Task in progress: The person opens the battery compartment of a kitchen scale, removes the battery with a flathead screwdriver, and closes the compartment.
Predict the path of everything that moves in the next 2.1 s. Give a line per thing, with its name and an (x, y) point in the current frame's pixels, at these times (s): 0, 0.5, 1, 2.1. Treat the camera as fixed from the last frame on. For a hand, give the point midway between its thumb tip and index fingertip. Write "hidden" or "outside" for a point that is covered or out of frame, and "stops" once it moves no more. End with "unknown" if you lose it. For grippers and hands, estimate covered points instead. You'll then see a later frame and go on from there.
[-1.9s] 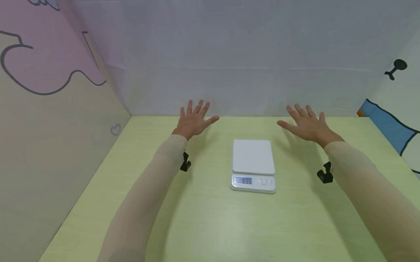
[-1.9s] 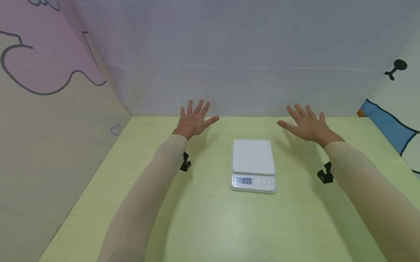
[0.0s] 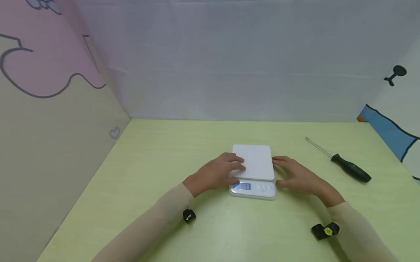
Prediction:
left hand: (240, 176) (236, 177) (232, 175) (227, 164)

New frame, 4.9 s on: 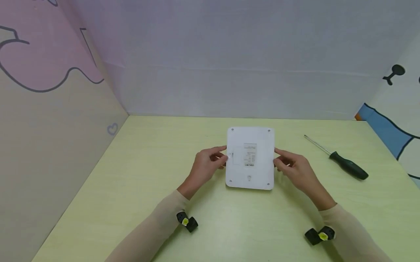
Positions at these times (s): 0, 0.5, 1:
white digital kitchen scale: (250, 159) (251, 167) (251, 169)
left hand: (227, 153) (229, 162) (229, 164)
right hand: (273, 155) (271, 162) (271, 164)

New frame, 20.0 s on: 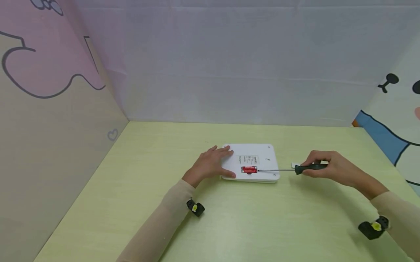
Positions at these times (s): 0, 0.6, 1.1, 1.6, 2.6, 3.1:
flathead screwdriver with dark green handle: (299, 170) (321, 153) (339, 156) (340, 161) stops
right hand: (302, 171) (326, 156) (342, 158) (342, 162) (326, 152) (282, 153)

